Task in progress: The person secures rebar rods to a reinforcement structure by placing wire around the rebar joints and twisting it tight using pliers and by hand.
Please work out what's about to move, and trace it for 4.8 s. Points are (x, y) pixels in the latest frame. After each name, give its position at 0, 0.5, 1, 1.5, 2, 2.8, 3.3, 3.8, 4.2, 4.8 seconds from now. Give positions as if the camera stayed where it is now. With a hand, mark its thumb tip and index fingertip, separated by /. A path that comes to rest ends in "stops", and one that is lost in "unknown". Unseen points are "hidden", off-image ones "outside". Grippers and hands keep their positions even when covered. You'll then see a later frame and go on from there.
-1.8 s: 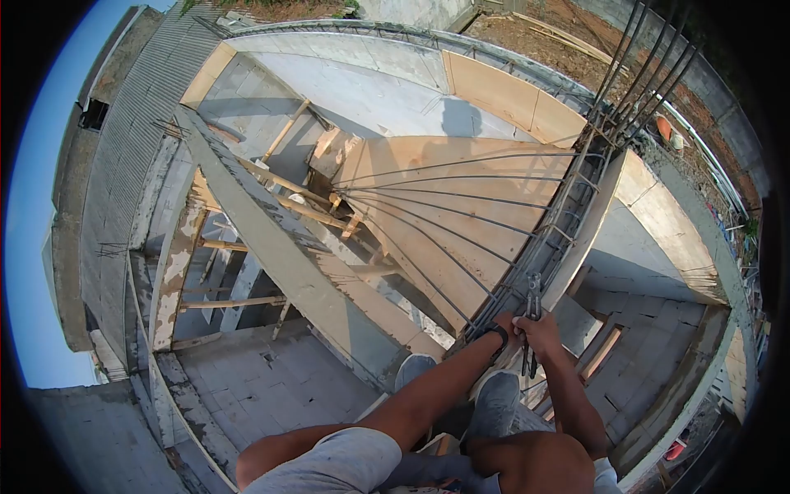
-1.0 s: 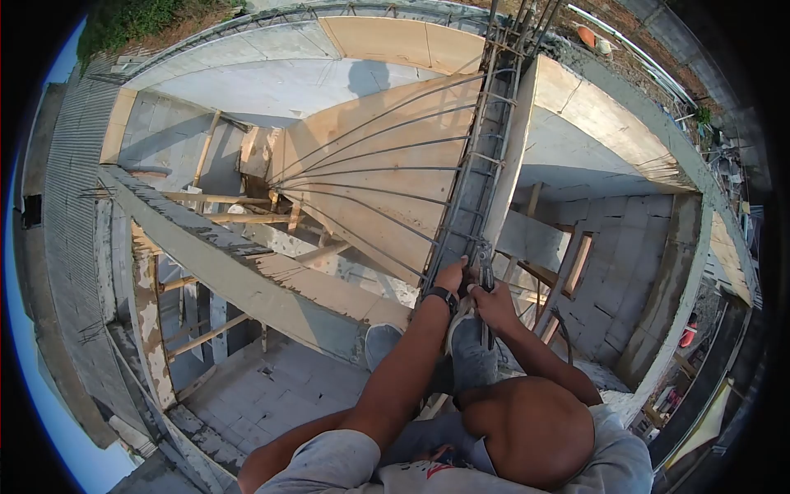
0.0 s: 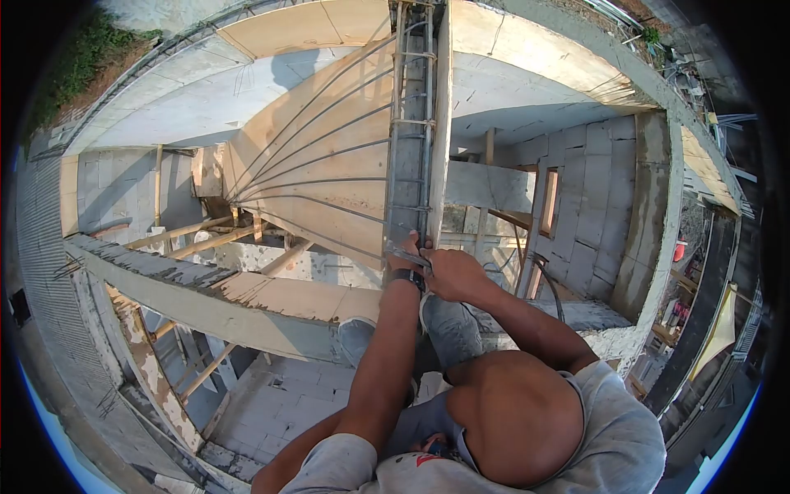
steel tying pliers: (417, 261) (413, 263) (439, 263) (464, 255) (457, 244) (376, 189) (384, 195) (405, 188) (426, 205) (406, 274)
thin tie wire: hidden hidden hidden hidden hidden hidden hidden hidden (267, 250) (405, 231)
left hand: (410, 228)/(421, 235) (409, 231)/(417, 237) (415, 241)/(415, 238) (413, 237)/(414, 235) (395, 256)/(395, 255) (387, 258)/(388, 258) (387, 257)/(388, 256) (388, 258)/(384, 260) (237, 256)/(256, 250) (397, 263)/(390, 224)
right hand: (432, 275)/(430, 261) (426, 283)/(426, 273) (433, 275)/(437, 281) (456, 270)/(458, 267) (487, 259)/(461, 235) (408, 224)/(390, 217) (400, 217)/(395, 207) (411, 216)/(409, 209) (431, 247)/(433, 233) (393, 260)/(392, 267)

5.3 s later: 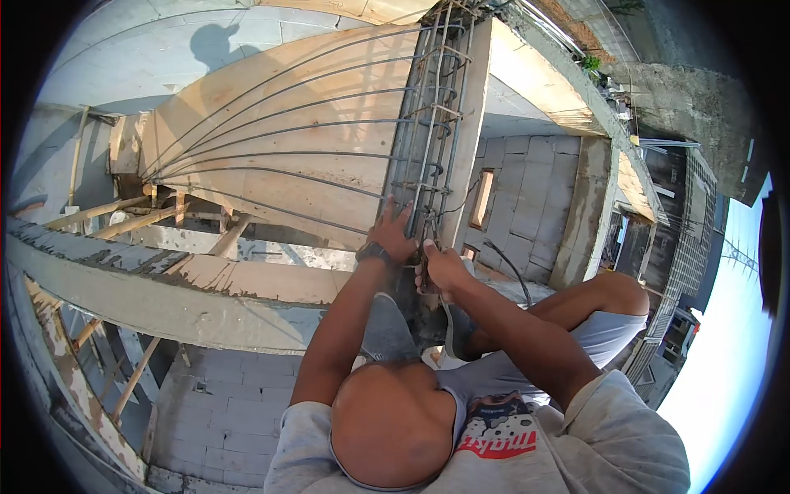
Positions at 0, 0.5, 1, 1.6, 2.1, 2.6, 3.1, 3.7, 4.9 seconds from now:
steel tying pliers: (427, 253) (423, 243) (447, 249) (431, 238) (432, 246) (428, 253) (437, 249) (437, 259) (428, 246)
thin tie wire: (454, 207) (452, 230) hidden hidden (426, 221) (430, 224) (432, 215) (429, 224) (383, 172)
left hand: (419, 243)/(410, 203) (409, 238)/(407, 202) (415, 244)/(408, 202) (411, 244)/(406, 200) (413, 243)/(408, 198) (416, 244)/(409, 199) (415, 237)/(404, 203) (428, 236)/(425, 238) (429, 198)/(426, 195)
right hand: (427, 241)/(420, 258) (423, 219)/(408, 236) (428, 246)/(444, 254) (428, 247)/(430, 253) (426, 239)/(426, 246) (421, 236)/(419, 255) (445, 229)/(435, 243) (424, 254)/(426, 261) (428, 258)/(425, 262)

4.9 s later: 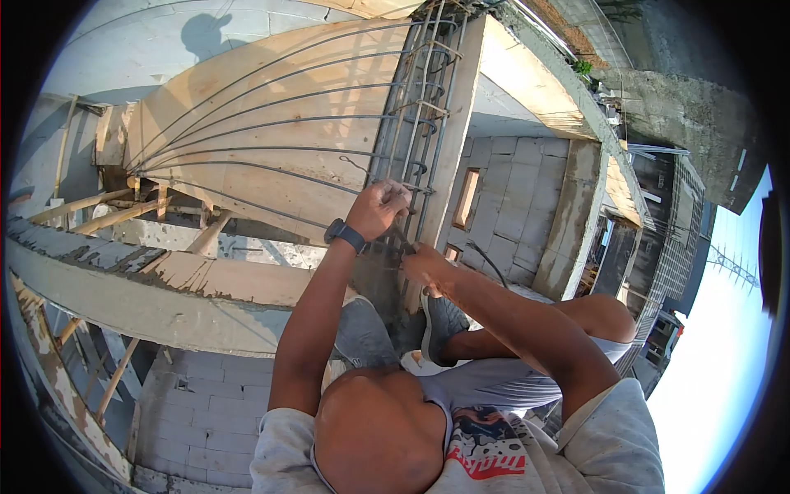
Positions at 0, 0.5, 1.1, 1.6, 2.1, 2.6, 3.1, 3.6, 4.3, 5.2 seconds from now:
steel tying pliers: (409, 248) (424, 247) (427, 242) (425, 230) (414, 228) (410, 231) (413, 224) (418, 218) (418, 220) (425, 229)
thin tie wire: (363, 170) (335, 204) (387, 214) (357, 207) (357, 208) (358, 213) (362, 199) (388, 196) (399, 202) hidden
left hand: (410, 198)/(407, 196) (381, 205)/(384, 211) (416, 246)/(410, 238) (428, 240)/(417, 234) (423, 236)/(421, 233) (423, 233)/(422, 234) (421, 230)/(425, 232) (426, 219)/(434, 223) (423, 217)/(438, 220) (408, 216)/(438, 225)
right hand: (407, 261)/(405, 266) (437, 267)/(441, 266) (446, 240)/(438, 251) (447, 219)/(450, 217) (425, 257)/(442, 218) (421, 271)/(437, 219) (441, 264)/(440, 220) (450, 225)/(441, 207) (441, 222)/(440, 203) (422, 243)/(424, 244)

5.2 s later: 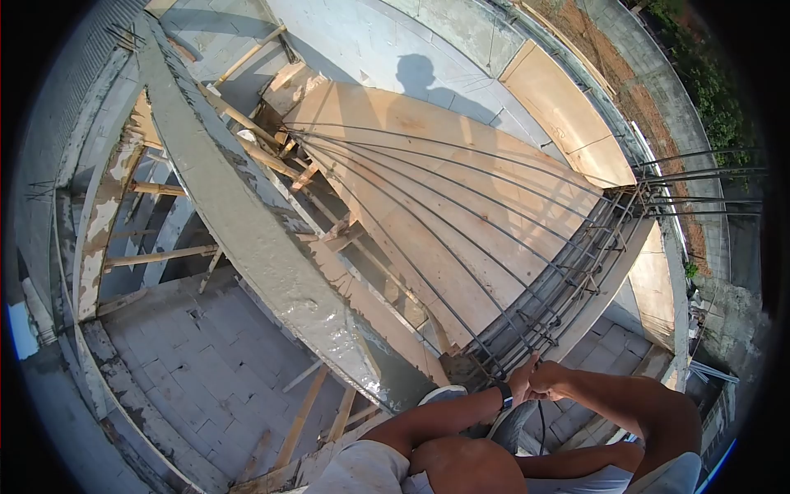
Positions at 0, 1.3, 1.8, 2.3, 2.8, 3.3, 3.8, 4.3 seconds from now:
steel tying pliers: (538, 368) (516, 385) (527, 384) (540, 384) (530, 373) hidden hidden hidden
left hand: (537, 354)/(550, 370) (534, 363)/(526, 376) (538, 355)/(531, 372) (540, 367)/(538, 374) (539, 352)/(539, 363) (548, 347)/(553, 361) (548, 361)/(544, 371) (539, 344)/(551, 354)
right hand: (531, 377)/(529, 378) (534, 368)/(511, 375) (541, 373)/(527, 371) (526, 393)/(546, 384) (517, 402)/(518, 387) (533, 390)/(533, 384) (529, 385)/(534, 377) (543, 378)/(544, 369)

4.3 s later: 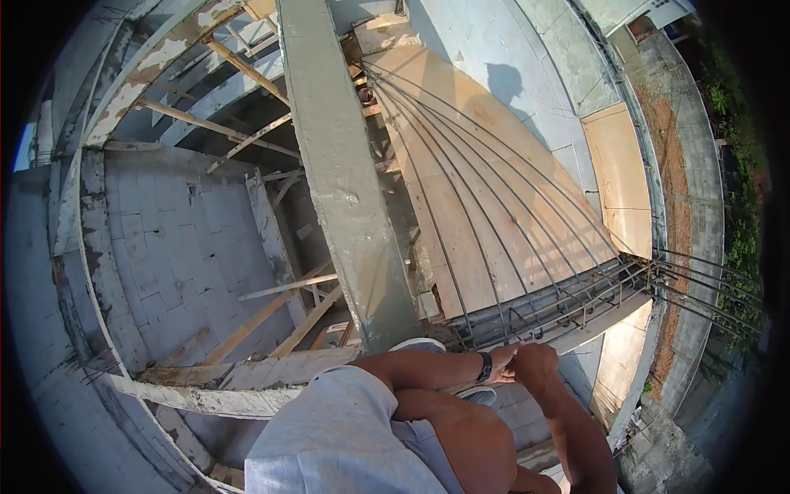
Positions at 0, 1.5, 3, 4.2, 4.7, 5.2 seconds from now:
steel tying pliers: hidden (510, 372) (510, 377) (494, 382) (494, 369) (500, 364)
left hand: (523, 342)/(528, 357) (509, 348)/(505, 367) (527, 346)/(515, 370) (514, 358)/(516, 352) (521, 349)/(519, 342) (526, 348)/(528, 344)
right hand: (520, 370)/(524, 362) (502, 358)/(507, 362) (516, 370)/(503, 361) (483, 386)/(494, 375) (489, 370)/(483, 360) (492, 370)/(491, 360)

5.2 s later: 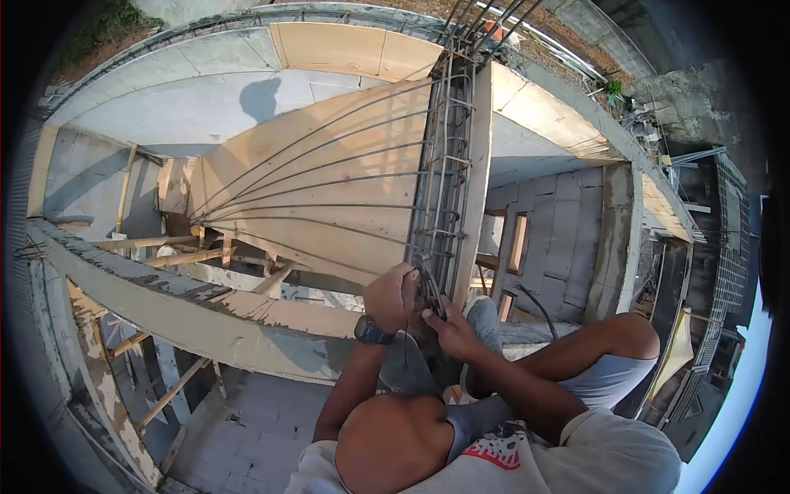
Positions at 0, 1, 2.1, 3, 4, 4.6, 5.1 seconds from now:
steel tying pliers: (432, 294) (448, 284) (439, 288) (432, 280) hidden hidden hidden
thin tie wire: (413, 270) (391, 250) (389, 255) (391, 247) (446, 256) (434, 251) (442, 243)
left hand: (413, 274)/(409, 270) (385, 259)/(389, 262) (387, 263)/(390, 266) (381, 253)/(392, 250) (432, 248)/(434, 244) (434, 256)/(431, 241) (438, 248)/(435, 240)
right hand: (427, 309)/(425, 299) (438, 296)/(450, 294) (430, 311)/(452, 284) (423, 285)/(429, 283) (460, 272)/(464, 267) (447, 266)/(446, 252) (451, 255)/(451, 240)

